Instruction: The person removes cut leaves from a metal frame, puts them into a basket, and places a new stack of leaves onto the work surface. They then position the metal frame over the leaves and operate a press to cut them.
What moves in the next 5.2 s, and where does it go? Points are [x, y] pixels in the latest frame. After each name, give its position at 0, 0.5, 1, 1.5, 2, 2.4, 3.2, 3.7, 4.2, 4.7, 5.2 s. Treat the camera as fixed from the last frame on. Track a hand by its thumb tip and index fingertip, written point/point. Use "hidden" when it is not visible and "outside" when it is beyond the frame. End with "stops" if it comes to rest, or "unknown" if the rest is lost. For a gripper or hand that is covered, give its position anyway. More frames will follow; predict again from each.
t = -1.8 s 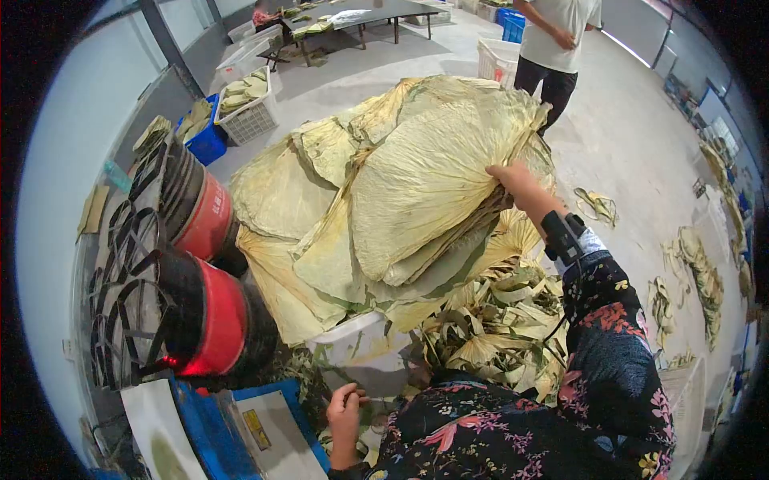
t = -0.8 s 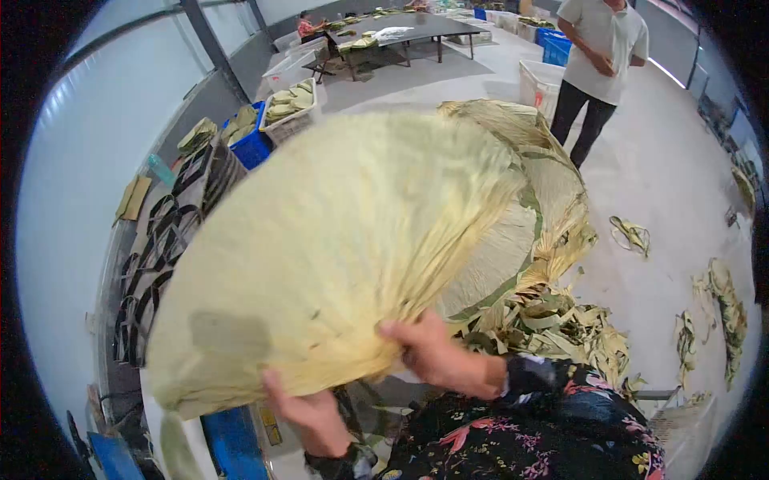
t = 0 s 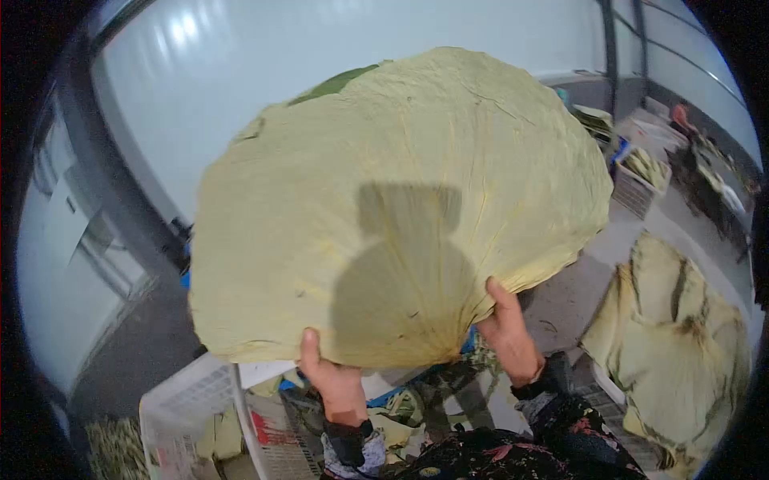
stack of dried lotus leaves: [402, 210] [336, 241] [354, 234] [348, 237] [359, 257] [346, 272] [360, 260] [338, 271] [321, 288] [348, 269] [358, 264]
black fan-shaped metal cutting frame: [520, 193] [520, 193] [520, 193] [520, 193] [520, 193] [520, 193] [491, 182] [470, 185] [321, 266] [346, 257] [352, 253]
left hand: [299, 333]/[308, 307] [219, 383]/[227, 353] [275, 339]/[260, 327] [288, 339]/[269, 329] [280, 347]/[275, 339] [270, 324]/[267, 321] [378, 331]/[366, 305] stops
right hand: [494, 279]/[479, 260] [439, 238]/[442, 223] [437, 228]/[433, 211] [422, 218]/[416, 209] [446, 253]/[440, 247] [404, 260]/[406, 246] [510, 196]/[519, 180] [515, 190]/[515, 183] [357, 251]/[359, 244] [367, 258]/[366, 255] [368, 259]/[369, 254]

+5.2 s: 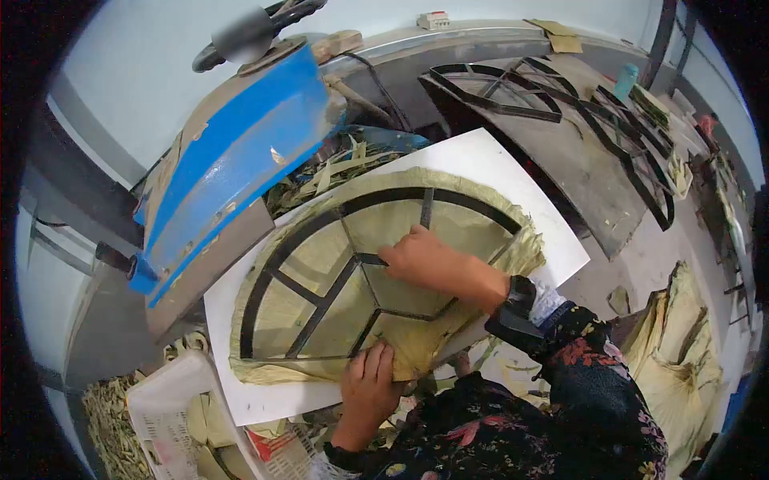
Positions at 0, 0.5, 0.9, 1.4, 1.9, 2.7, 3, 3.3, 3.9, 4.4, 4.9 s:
stack of dried lotus leaves: [379, 276] [354, 295] [332, 316] [321, 337] [327, 334] [325, 341] [329, 336] [328, 331] [325, 333] [334, 318] [387, 288]
black fan-shaped metal cutting frame: [373, 264] [326, 302] [292, 353] [288, 383] [287, 392] [289, 392] [293, 385] [290, 381] [286, 378] [298, 366] [401, 339]
left hand: [404, 378]/[391, 349] [398, 377]/[384, 348] [391, 418]/[386, 406] [385, 405]/[383, 387] [369, 374]/[383, 370] [365, 388]/[368, 374] [374, 392]/[368, 371] [387, 397]/[362, 368] [366, 399]/[372, 385] [358, 385]/[363, 373] [437, 342]/[428, 321]
right hand: [395, 269]/[396, 261] [395, 273]/[391, 257] [399, 374]/[385, 355] [374, 356]/[384, 348] [380, 366]/[382, 356] [379, 361]/[378, 353] [379, 353]/[379, 347] [377, 350]/[380, 343] [384, 374]/[376, 359] [391, 370]/[383, 357] [471, 385]/[466, 374]

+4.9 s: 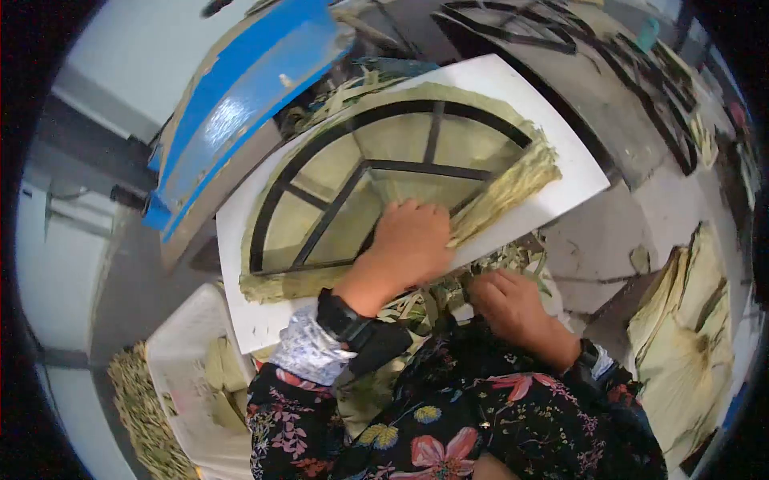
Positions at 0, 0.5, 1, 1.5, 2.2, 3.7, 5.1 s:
stack of dried lotus leaves: [390, 186] [403, 186] [412, 183] [412, 182] [410, 181] [402, 180] [411, 195]
black fan-shaped metal cutting frame: [379, 174] [390, 171] [398, 166] [391, 162] [390, 166] [384, 169] [485, 132]
blue press swing arm with handles: [240, 108] [240, 108] [240, 108] [240, 108] [240, 108] [240, 108] [250, 157]
left hand: [444, 245]/[435, 223] [447, 239]/[448, 218] [440, 224]/[442, 211] [441, 198]/[444, 183] [455, 226]/[451, 187] [446, 222]/[452, 200] [110, 259]/[120, 245]
right hand: [481, 301]/[475, 285] [461, 282]/[456, 242] [470, 273]/[470, 236] [473, 271]/[465, 230] [481, 241]/[467, 217] [471, 250]/[471, 243] [405, 307]/[388, 276]

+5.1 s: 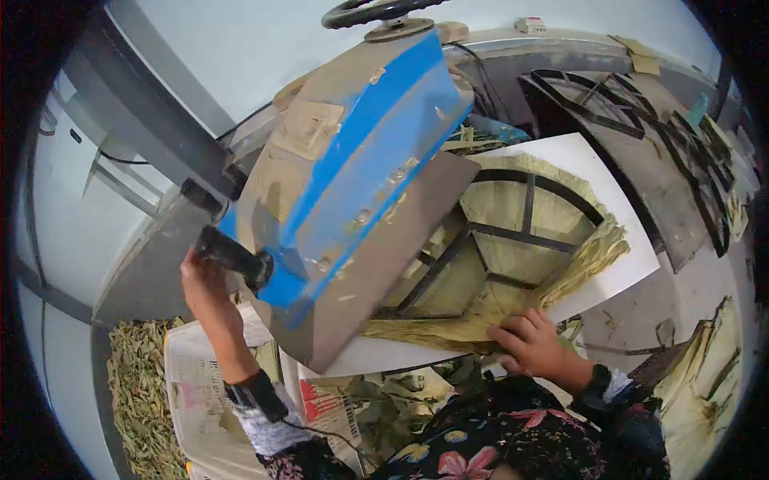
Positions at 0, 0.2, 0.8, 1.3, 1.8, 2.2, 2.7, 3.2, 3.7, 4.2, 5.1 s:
stack of dried lotus leaves: [505, 258] [587, 228] [587, 228] [587, 228] [587, 228] [587, 228] [587, 228] [587, 228] [587, 228] [539, 245] [490, 244]
blue press swing arm with handles: [348, 186] [364, 199] [418, 198] [416, 199] [423, 199] [458, 206] [491, 179] [500, 174] [473, 182] [366, 197] [333, 130]
left hand: [187, 251]/[197, 238] [180, 245]/[187, 233] [217, 255]/[225, 242] [238, 268]/[246, 254] [234, 267]/[248, 245] [318, 264]/[334, 209] [516, 241]/[498, 201] [552, 244]/[548, 214] [404, 249]/[396, 235] [356, 295]/[265, 280] [421, 444]/[414, 427]
right hand: [498, 359]/[493, 330] [456, 362]/[447, 301] [474, 240]/[457, 256] unknown

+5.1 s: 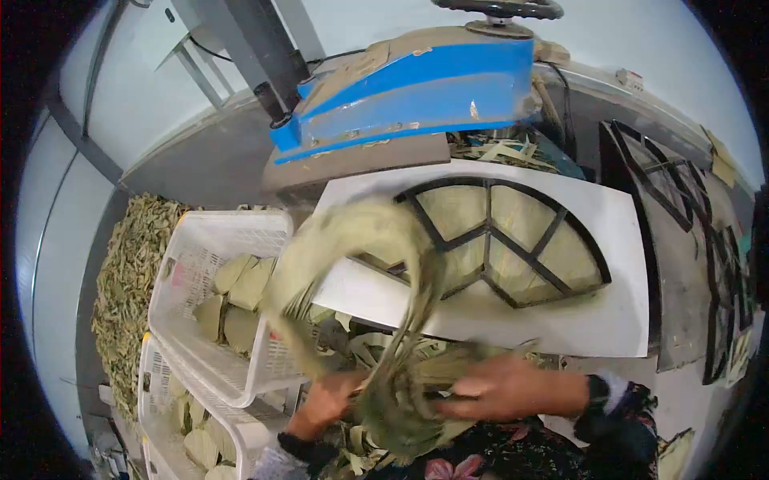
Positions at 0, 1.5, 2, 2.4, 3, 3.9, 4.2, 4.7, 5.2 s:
stack of dried lotus leaves: [493, 240] [509, 283] [471, 270] [414, 285] [386, 306] [164, 290] [241, 289] hidden hidden
black fan-shaped metal cutting frame: [490, 238] [600, 264] [675, 282] [673, 291] stops
left hand: [353, 399]/[355, 380] [530, 383]/[557, 349] [497, 324]/[507, 303] [390, 327]/[386, 314] [370, 336]/[367, 322] [185, 319]/[177, 309] [253, 317]/[248, 315] [323, 316]/[322, 296] [517, 464]/[530, 457]
right hand: [474, 400]/[459, 391] [632, 311]/[639, 299] [687, 320]/[696, 312] [599, 242]/[604, 214] [421, 261]/[419, 236] [352, 289]/[357, 273] [357, 290]/[359, 273] [388, 404]/[390, 389] outside

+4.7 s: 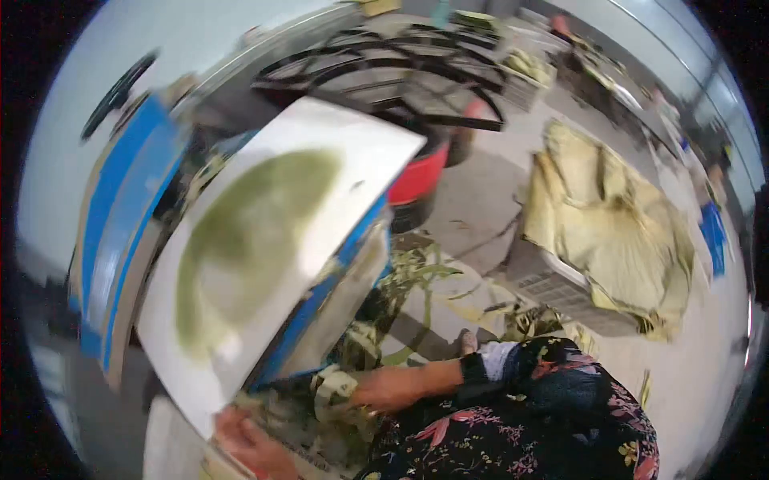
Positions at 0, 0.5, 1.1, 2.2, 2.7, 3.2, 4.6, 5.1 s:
stack of dried lotus leaves: [619, 252] [619, 252] [591, 252] [584, 264] [627, 211] [689, 196] [415, 137] [354, 227]
left hand: [241, 425]/[223, 416] [492, 294]/[490, 280] [495, 293]/[488, 287] [542, 268]/[541, 260] [576, 232]/[575, 219] [602, 184]/[595, 172] [338, 274]/[332, 244] [328, 320]/[308, 310]
right hand: [370, 405]/[353, 398] [607, 251]/[617, 235] [621, 229]/[629, 209] [557, 316]/[560, 298] [603, 307]/[596, 287] [669, 288]/[661, 258] [529, 157]/[512, 148] [465, 202]/[458, 191]

